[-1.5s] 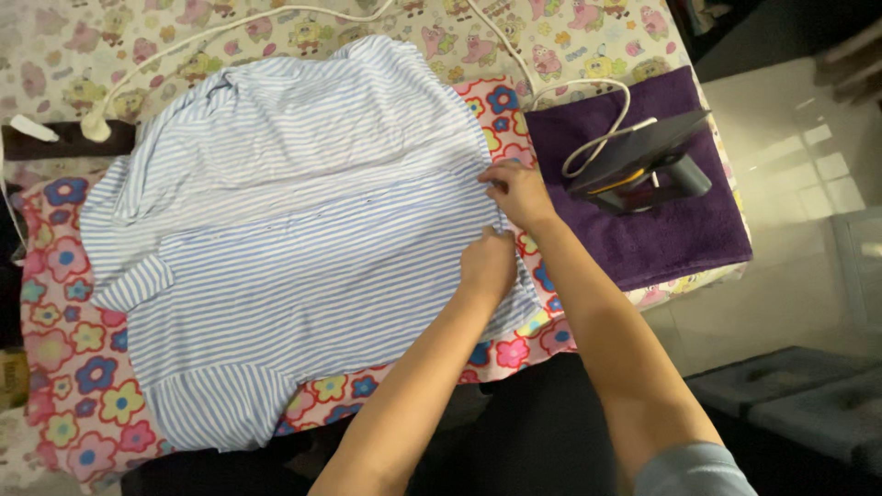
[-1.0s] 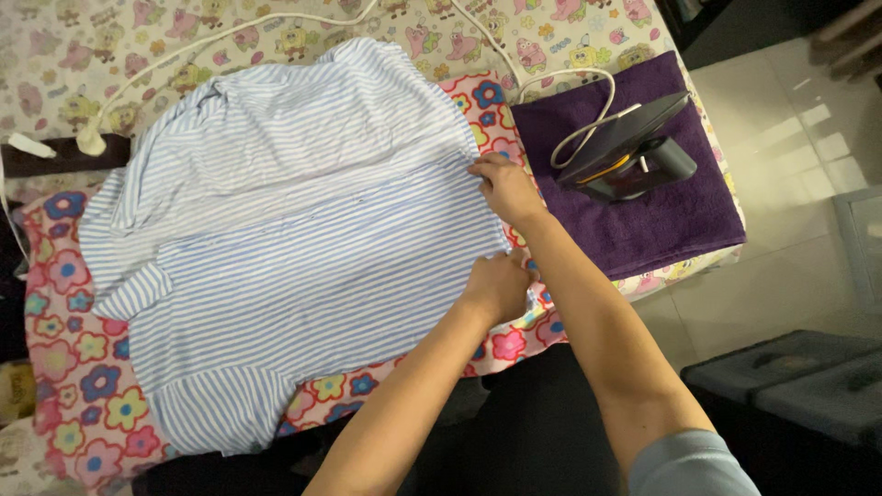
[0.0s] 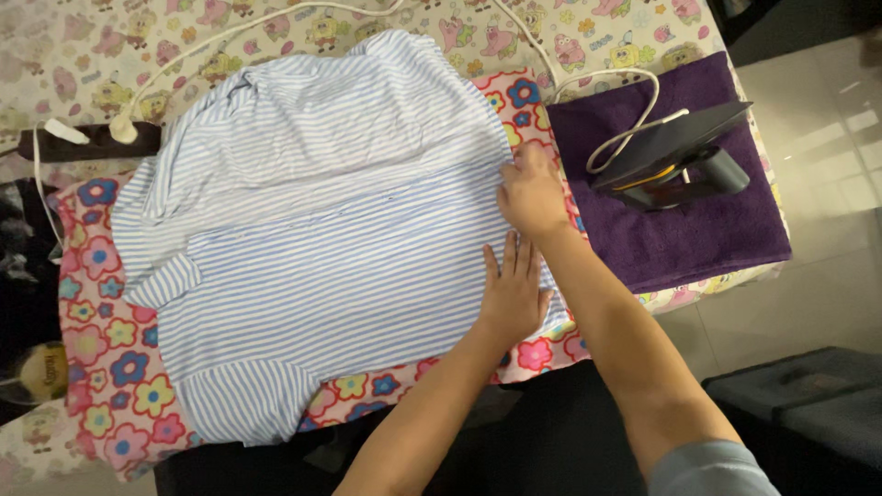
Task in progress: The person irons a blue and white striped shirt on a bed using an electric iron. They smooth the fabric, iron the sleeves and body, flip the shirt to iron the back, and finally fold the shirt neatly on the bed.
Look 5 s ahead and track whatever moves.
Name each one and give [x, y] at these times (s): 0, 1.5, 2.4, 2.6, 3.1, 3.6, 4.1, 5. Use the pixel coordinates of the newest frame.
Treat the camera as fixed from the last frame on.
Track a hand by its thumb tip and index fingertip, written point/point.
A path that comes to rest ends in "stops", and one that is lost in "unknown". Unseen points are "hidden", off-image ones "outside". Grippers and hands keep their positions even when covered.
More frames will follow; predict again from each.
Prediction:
dark gray electric iron: [673, 163] [469, 228] [306, 284] [277, 285] [288, 286] [442, 219] [265, 250] [355, 225]
left hand: [551, 294]/[532, 247] [227, 334]/[206, 321] [194, 309]/[197, 301] [192, 308]/[186, 302] [209, 261]/[197, 259] [213, 249]/[212, 250] [197, 248]/[198, 249] [213, 265]/[209, 256]
right hand: [506, 189]/[503, 176] [439, 234]/[464, 202] [283, 286]/[309, 256] [254, 293]/[284, 267] [261, 290]/[287, 264] [425, 229]/[451, 202] [243, 263]/[261, 234] [329, 229]/[352, 202]

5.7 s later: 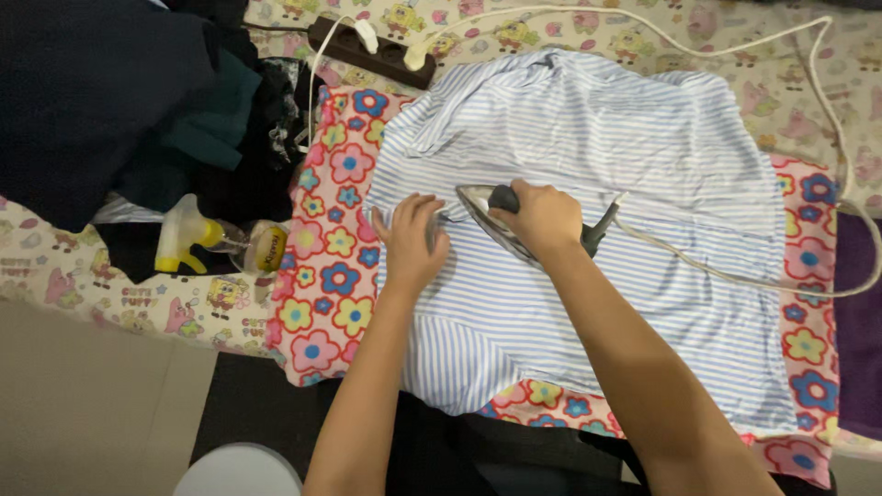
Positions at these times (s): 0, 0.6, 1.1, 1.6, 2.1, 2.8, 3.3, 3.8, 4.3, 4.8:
dark gray electric iron: [524, 223] [503, 227] [752, 281] [590, 319] [792, 325] [754, 359] [764, 333] [807, 293] [827, 290] [779, 287]
left hand: [441, 227]/[438, 206] [416, 228]/[413, 189] [522, 274]/[493, 225] [496, 292]/[478, 251] [505, 303]/[477, 255] [736, 249]/[741, 228] [751, 250]/[759, 241] [735, 311]/[747, 267] [744, 464]/[780, 411] [642, 320]/[643, 306]
right hand: [489, 218]/[517, 205] [472, 221]/[498, 205] [719, 259]/[757, 257] [560, 313]/[578, 291] [771, 291]/[810, 292] [712, 341]/[741, 340] [736, 309]/[756, 310] [767, 265]/[805, 266] [790, 281]/[823, 268] [741, 290]/[762, 270]

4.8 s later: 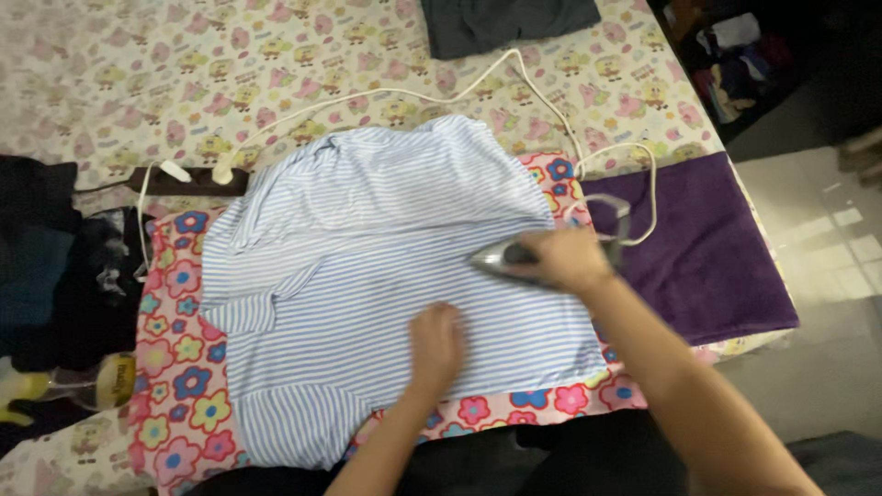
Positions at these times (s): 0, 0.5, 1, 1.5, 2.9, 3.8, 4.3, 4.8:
dark gray electric iron: [537, 259] [506, 252] [529, 301] [551, 349] [470, 358] [423, 375] [418, 383] [344, 338]
left hand: [458, 324]/[454, 312] [416, 317]/[379, 285] [409, 315]/[371, 282] [418, 345]/[399, 303] [374, 382]/[346, 338] [254, 375]/[246, 384] [241, 348]/[241, 362] [243, 329]/[245, 323]
right hand: [511, 271]/[525, 250] [482, 242]/[503, 234] [502, 302]/[515, 282] [533, 360]/[541, 331] [453, 384]/[459, 353] [402, 392]/[409, 362] [397, 406]/[416, 375] [313, 345]/[335, 323]

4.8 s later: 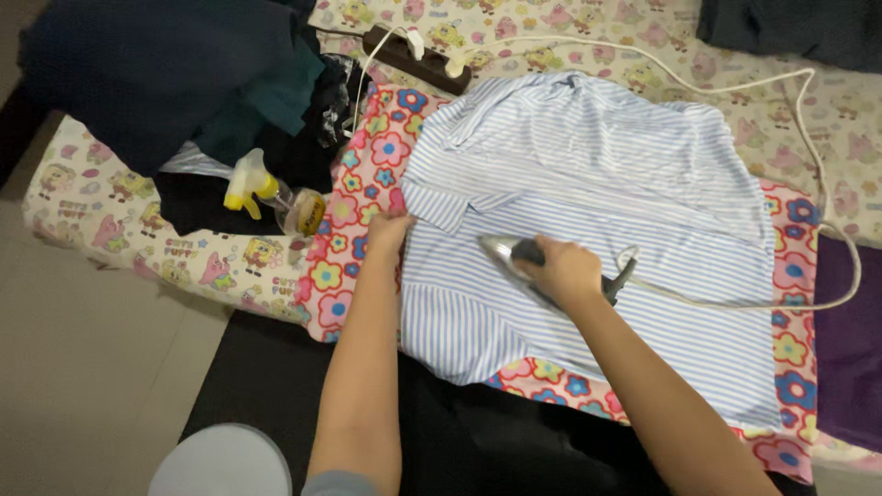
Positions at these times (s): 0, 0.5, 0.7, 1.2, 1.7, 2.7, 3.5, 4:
dark gray electric iron: [544, 271] [523, 241] [516, 242] [610, 255] [519, 224] [468, 258] [600, 355] [610, 300]
left hand: [415, 219]/[413, 215] [410, 217]/[411, 215] [413, 218]/[413, 219] [412, 219]/[398, 225] [403, 248]/[390, 254] [417, 300]/[412, 315] [509, 302]/[496, 258] [510, 261]/[488, 218]
right hand: [514, 264]/[537, 253] [489, 227]/[514, 217] [483, 231]/[507, 218] [582, 234]/[609, 230] [488, 209]/[513, 202] [439, 249]/[460, 236] [578, 363]/[592, 340] [582, 285]/[604, 276]

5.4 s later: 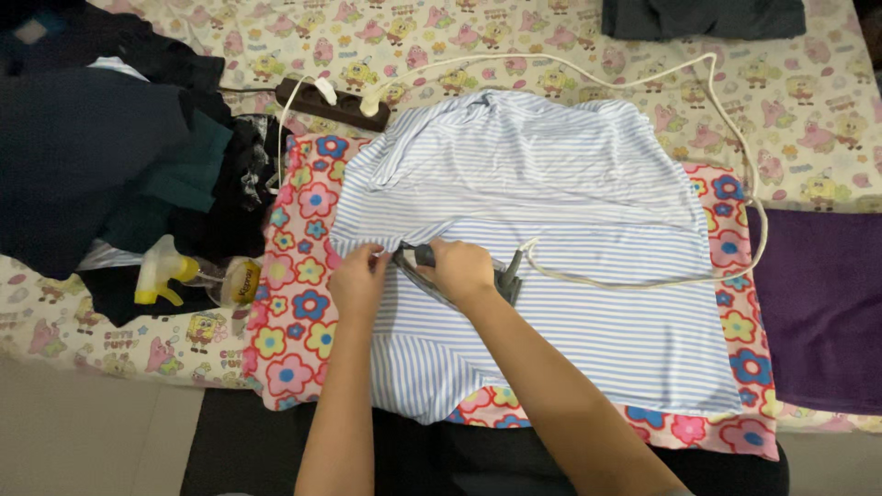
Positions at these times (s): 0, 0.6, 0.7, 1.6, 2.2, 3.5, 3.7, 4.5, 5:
blue and white striped shirt: [526, 248] [526, 248] [526, 248] [526, 248] [526, 248] [541, 267] [536, 252] [522, 212] [509, 205]
dark gray electric iron: [451, 273] [555, 275] [577, 280] [872, 298] [851, 292] stops
left hand: [386, 255]/[378, 252] [504, 304]/[484, 262] [523, 317]/[499, 269] [688, 332]/[692, 269] [559, 306]/[541, 260] [364, 355]/[364, 335] [345, 312]/[331, 285] [367, 200]/[367, 191] [377, 196]/[377, 187]
right hand: [418, 270]/[438, 255] [521, 254]/[549, 246] [547, 257]/[572, 249] [862, 306]/[871, 299] [821, 318]/[868, 331] [721, 377]/[720, 356] [737, 348]/[743, 335] [692, 244]/[705, 233] [533, 240]/[533, 237]

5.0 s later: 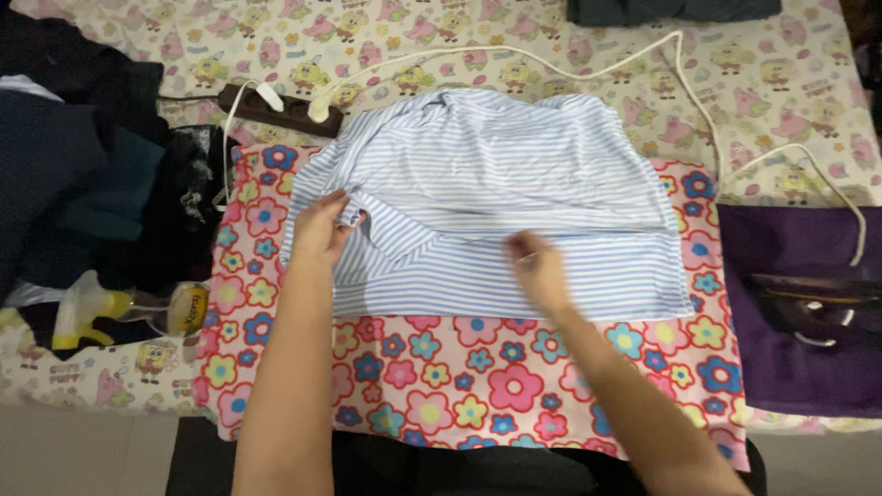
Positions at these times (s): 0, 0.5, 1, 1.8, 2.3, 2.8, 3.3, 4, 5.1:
blue and white striped shirt: [482, 209] [496, 212] [490, 211] [480, 202] [482, 197] [482, 197] [494, 207] [490, 284] [494, 280]
left hand: [345, 202]/[346, 192] [341, 218]/[348, 207] [346, 245]/[346, 222] [330, 294]/[292, 285] [326, 266]/[317, 263] [337, 254]/[302, 258] [322, 256]/[299, 255] [300, 355]/[287, 337] [281, 293]/[274, 286]
right hand: [509, 246]/[510, 242] [417, 252]/[427, 244] [430, 249]/[435, 242] [621, 290]/[643, 274] [650, 274]/[680, 274] [661, 252]/[671, 254] [673, 251]/[706, 243] [698, 355]/[722, 351] [710, 295]/[713, 287]

